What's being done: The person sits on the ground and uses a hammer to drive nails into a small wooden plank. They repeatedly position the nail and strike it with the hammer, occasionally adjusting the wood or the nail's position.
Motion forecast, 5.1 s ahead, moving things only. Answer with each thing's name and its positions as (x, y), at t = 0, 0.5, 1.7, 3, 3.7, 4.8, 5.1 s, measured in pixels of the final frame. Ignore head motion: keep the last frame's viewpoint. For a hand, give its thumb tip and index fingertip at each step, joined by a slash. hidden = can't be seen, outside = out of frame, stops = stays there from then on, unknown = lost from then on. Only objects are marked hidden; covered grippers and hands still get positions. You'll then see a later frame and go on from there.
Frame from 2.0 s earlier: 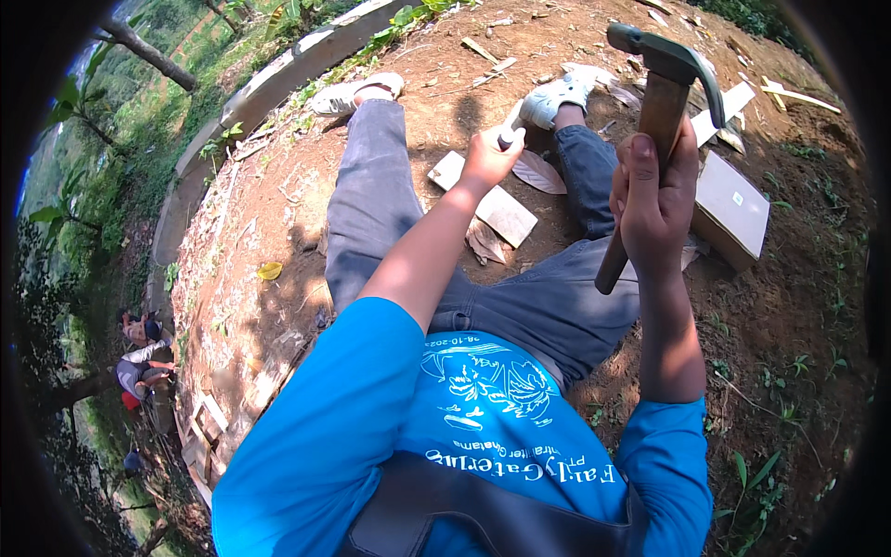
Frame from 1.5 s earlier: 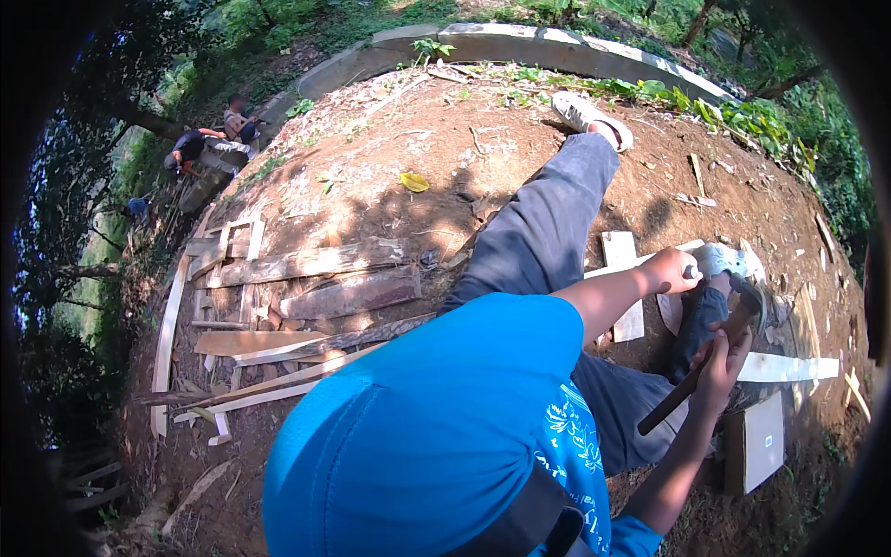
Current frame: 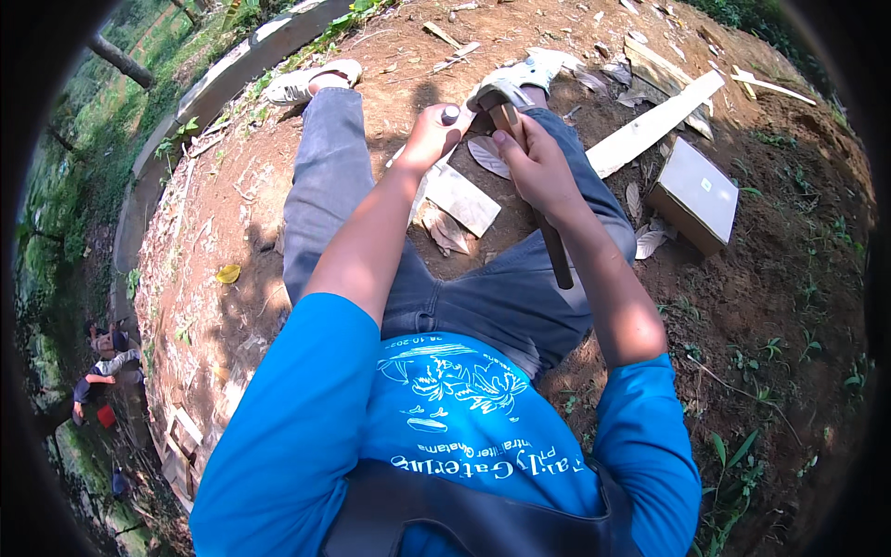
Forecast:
claw hammer with wooden handle: (526, 170) (527, 136) (530, 182) (539, 209) (704, 161) (564, 182) (525, 198)
blue-handled chisel: (450, 117) (428, 113) (477, 137) (477, 136) (469, 145) (468, 140) (424, 123)
left hand: (465, 116)/(453, 129) (449, 103)/(443, 121) (488, 133)/(478, 139) (498, 137)/(488, 138) (485, 145)/(475, 144) (482, 141)/(474, 140) (450, 118)/(445, 136)
right hand: (502, 125)/(501, 118) (500, 101)/(499, 104) (531, 154)/(538, 131) (523, 163)/(531, 157) (700, 115)/(678, 95) (551, 140)/(557, 150) (511, 157)/(516, 169)

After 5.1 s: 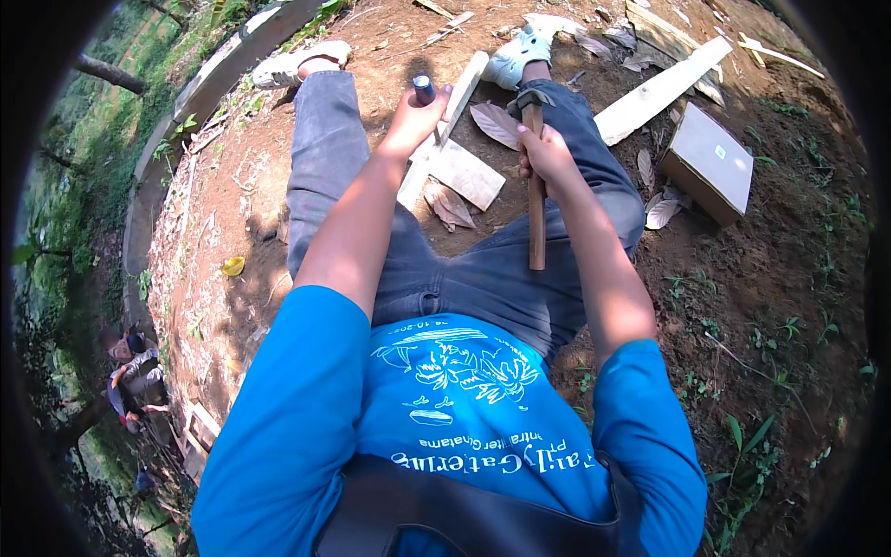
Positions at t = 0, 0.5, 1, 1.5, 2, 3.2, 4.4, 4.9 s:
claw hammer with wooden handle: (535, 170) (481, 190) (481, 190) (481, 190) (481, 190) (481, 190) (505, 145) (532, 148)
blue-handled chisel: (425, 95) (429, 115) (479, 133) (496, 132) (483, 130) (419, 117) (427, 112) (452, 104)
long narrow wooden strip: (439, 132) (455, 123) (444, 138) stops
left hand: (451, 89)/(448, 107) (445, 156)/(419, 124) (419, 180)/(402, 174) (415, 184)/(399, 176) (414, 185)/(399, 175) (434, 108)/(433, 98) (446, 117)/(441, 119) (463, 117)/(454, 112)
right hand: (518, 126)/(525, 139) (469, 107)/(473, 99) (484, 97)/(493, 129) (534, 90)/(525, 123) (508, 85)/(495, 112) (388, 65)/(393, 61) (490, 145)/(507, 139) (509, 118)/(513, 82)

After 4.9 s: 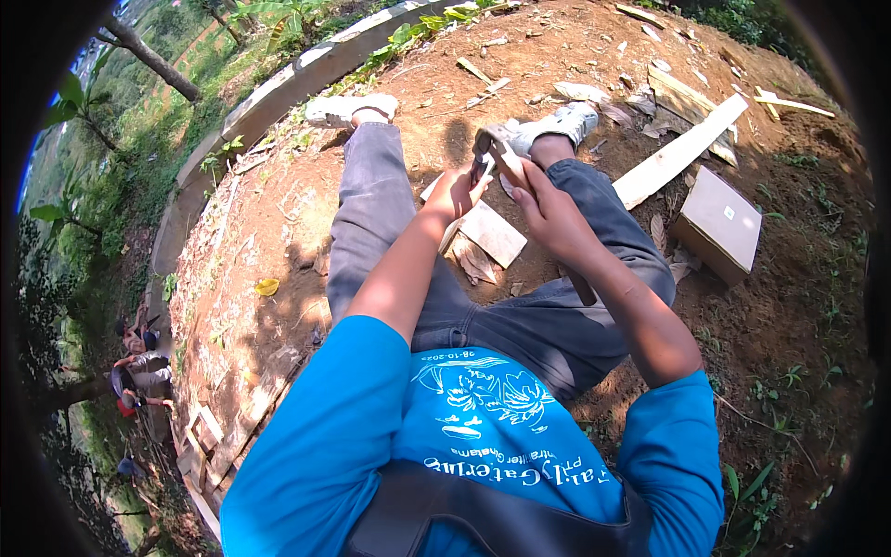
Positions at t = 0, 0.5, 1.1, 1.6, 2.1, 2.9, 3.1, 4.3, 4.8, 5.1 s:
claw hammer with wooden handle: (536, 209) (522, 203) (517, 156) (506, 212) (514, 164) (529, 215) (543, 227) (560, 242) (558, 253) (735, 281)
blue-handled chisel: (477, 167) (484, 171) (479, 172) (485, 172) (455, 163) (459, 178) (451, 178) (476, 189) (498, 190) (488, 187)
left hand: (486, 179)/(479, 175) (489, 179)/(484, 169) (492, 180)/(485, 172) (488, 179)/(485, 173) (472, 174)/(467, 176) (472, 185)/(467, 185) (470, 186)/(466, 185) (491, 195)/(479, 191) (505, 200)/(497, 191) (493, 198)/(483, 190)
right hand: (522, 183)/(527, 151) (524, 181)/(523, 148) (536, 158)/(540, 139) (512, 180)/(514, 166) (525, 152)/(515, 140) (523, 207)/(511, 204) (533, 218)/(520, 212) (547, 223)/(537, 212) (545, 226)/(564, 205) (702, 228)/(688, 222)

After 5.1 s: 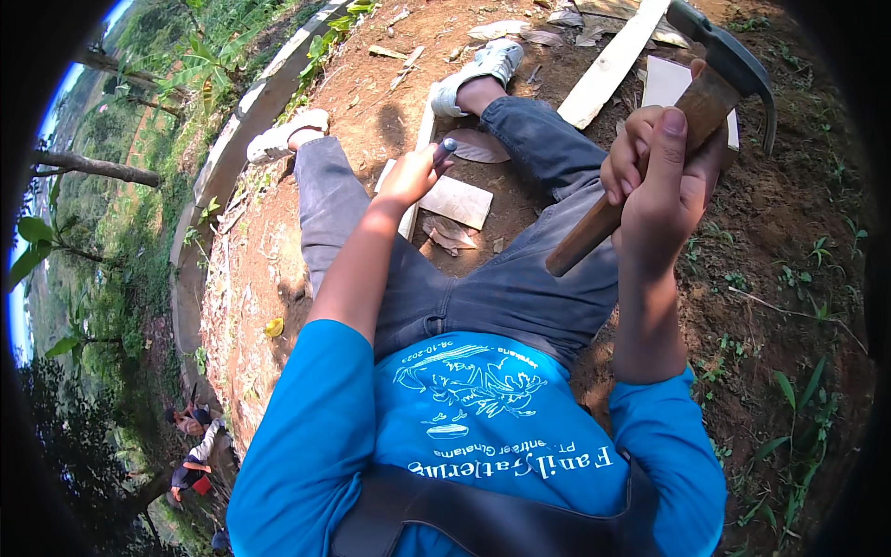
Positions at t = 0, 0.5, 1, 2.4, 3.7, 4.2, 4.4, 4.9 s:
claw hammer with wooden handle: (668, 146) (671, 164) (557, 187) (599, 390) (640, 255) stops
blue-handled chisel: (441, 153) (447, 150) (457, 148) (389, 154) (518, 180) (473, 188) (457, 191) (457, 191)
long narrow wooden strip: (422, 153) (422, 153) (422, 153) (422, 153) (419, 169) (407, 173) (415, 171) (429, 172)
left hand: (451, 163)/(438, 158) (456, 162)/(441, 157) (460, 159)/(446, 153) (404, 152)/(403, 151) (418, 223)/(396, 210) (394, 221)/(377, 210) (397, 221)/(392, 216) (415, 231)/(417, 218)
right hand: (651, 111)/(635, 111) (570, 138)/(589, 108) (535, 137)/(550, 120) (638, 208)/(638, 201) (494, 108)/(492, 122) (443, 148)/(442, 149) (442, 149)/(445, 154) (439, 102)/(438, 115)

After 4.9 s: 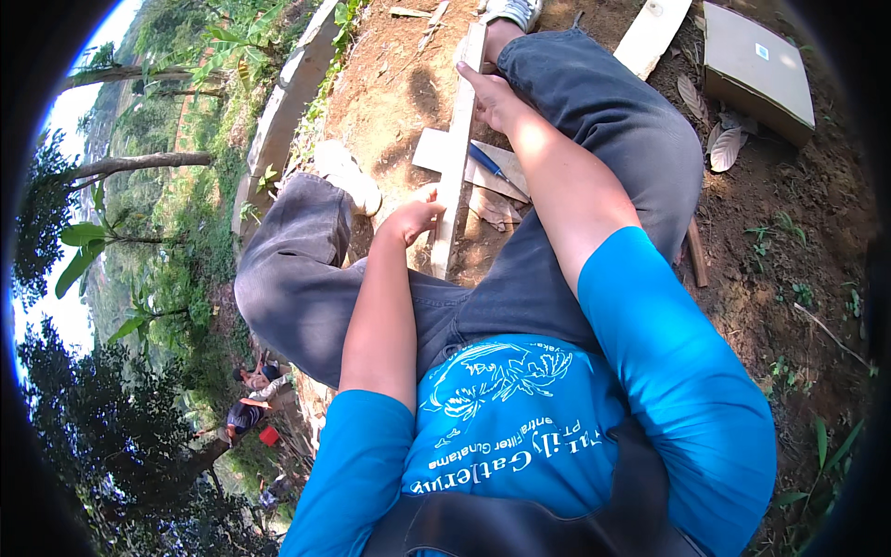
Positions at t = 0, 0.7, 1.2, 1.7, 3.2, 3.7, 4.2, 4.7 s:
long narrow wooden strip: (457, 146) (488, 127) (496, 131) (484, 138) (466, 163) (461, 141) (455, 158) (465, 160)
left hand: (451, 210)/(454, 193) (488, 25)/(463, 39) (520, 34)/(513, 40) (528, 22)/(510, 20) (496, 185)/(493, 180) (500, 188)/(500, 181) (491, 173)/(477, 174) (500, 175)/(485, 175)
right hand: (459, 66)/(464, 79) (461, 76)/(471, 71) (471, 59)/(494, 63) (476, 55)/(490, 58) (470, 46)/(478, 36) outside/(480, 11) outside/(480, 12) outside/(502, 11)

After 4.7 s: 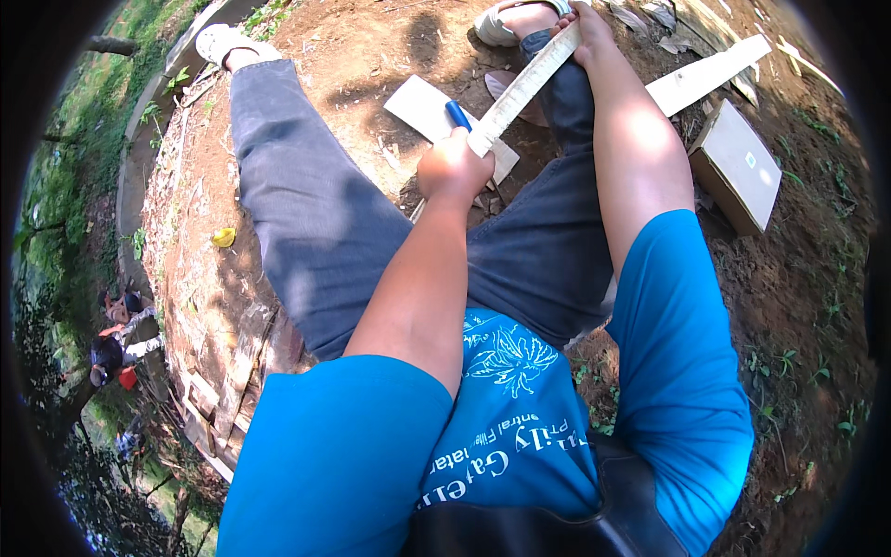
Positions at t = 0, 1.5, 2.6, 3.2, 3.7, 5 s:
long narrow wooden strip: (484, 135) (458, 118) (483, 127) (476, 125) (467, 119) (466, 114)
left hand: (484, 155)/(465, 148) (464, 150)/(439, 141) (484, 152)/(467, 147) (480, 155)/(466, 143) (466, 139)/(451, 133) (463, 143)/(455, 143)
right hand: outside/(559, 8) outside/(525, 1) outside/(559, 11) outside/(534, 3) outside outside

